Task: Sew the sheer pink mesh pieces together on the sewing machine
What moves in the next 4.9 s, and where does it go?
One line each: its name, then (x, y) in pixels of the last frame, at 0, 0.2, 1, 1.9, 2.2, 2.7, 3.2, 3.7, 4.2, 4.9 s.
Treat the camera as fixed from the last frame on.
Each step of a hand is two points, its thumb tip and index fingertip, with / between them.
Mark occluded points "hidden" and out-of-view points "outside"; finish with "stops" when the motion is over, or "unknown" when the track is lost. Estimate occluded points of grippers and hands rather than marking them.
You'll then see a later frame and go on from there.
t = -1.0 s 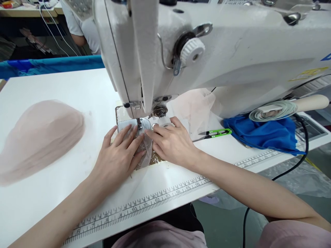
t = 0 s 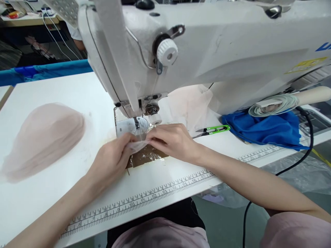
sheer pink mesh piece: (139, 143) (134, 138) (142, 144) (139, 137) (140, 137) (139, 133) (139, 132) (137, 131) (136, 130) (135, 128)
left hand: (129, 143)/(136, 146) (141, 140)/(139, 144) (132, 155)/(144, 145) (133, 145)/(141, 132) (134, 149)/(142, 138) (133, 148)/(141, 137) (132, 144)/(143, 133) unknown
right hand: (148, 137)/(148, 141) (148, 130)/(147, 134) (151, 142)/(151, 147) (150, 134)/(145, 137) (150, 134)/(142, 133) (145, 139)/(142, 133) (145, 136)/(141, 131) (145, 137)/(141, 134) (145, 136)/(141, 132) (144, 135)/(141, 130)

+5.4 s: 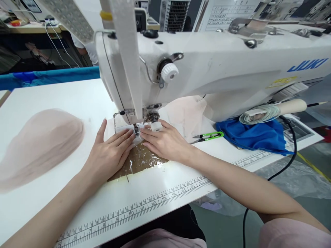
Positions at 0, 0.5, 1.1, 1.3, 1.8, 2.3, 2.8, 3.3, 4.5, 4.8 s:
sheer pink mesh piece: (137, 135) (133, 151) (138, 146) (142, 141) (142, 142) (142, 142) (143, 141) (143, 140) (140, 141) (139, 138)
left hand: (132, 146)/(137, 134) (126, 144)/(130, 139) (118, 144)/(136, 138) (124, 147)/(140, 140) (130, 152)/(142, 143) (131, 152)/(143, 141) (132, 151)/(142, 141) (132, 151)/(141, 137) (137, 152)/(139, 140) (136, 150)/(138, 137)
right hand: (144, 141)/(140, 135) (148, 143)/(136, 142) (143, 146)/(146, 142) (154, 139)/(145, 136) (142, 140)/(143, 135) (144, 137)/(143, 132) (144, 137)/(141, 128) (148, 148)/(143, 139) (148, 140)/(145, 145) (146, 139)/(144, 143)

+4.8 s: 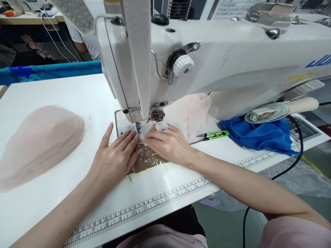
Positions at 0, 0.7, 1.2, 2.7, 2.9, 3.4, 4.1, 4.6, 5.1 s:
sheer pink mesh piece: (142, 136) (141, 133) (140, 133) (139, 132) (141, 133) (130, 184) outside outside outside
left hand: (139, 149)/(141, 136) (138, 149)/(140, 137) (139, 144)/(137, 129) (133, 145)/(132, 130) (134, 148)/(137, 136) (121, 159)/(113, 177) outside outside/(65, 202) (23, 221)/(24, 214)
right hand: (149, 138)/(146, 142) (145, 147)/(144, 142) (144, 142)/(144, 136) (151, 134)/(146, 133) (156, 135)/(147, 141) (160, 189)/(138, 170) (82, 200)/(72, 204) (19, 243)/outside outside/(4, 220)

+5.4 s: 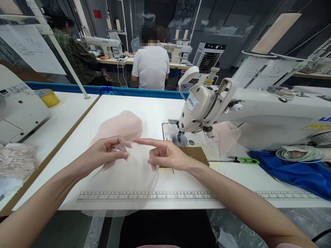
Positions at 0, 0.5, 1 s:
left hand: (131, 152)/(128, 150) (134, 153)/(130, 150) (137, 155)/(130, 151)
right hand: (147, 161)/(134, 140) (135, 154)/(134, 147) (141, 138)/(143, 142)

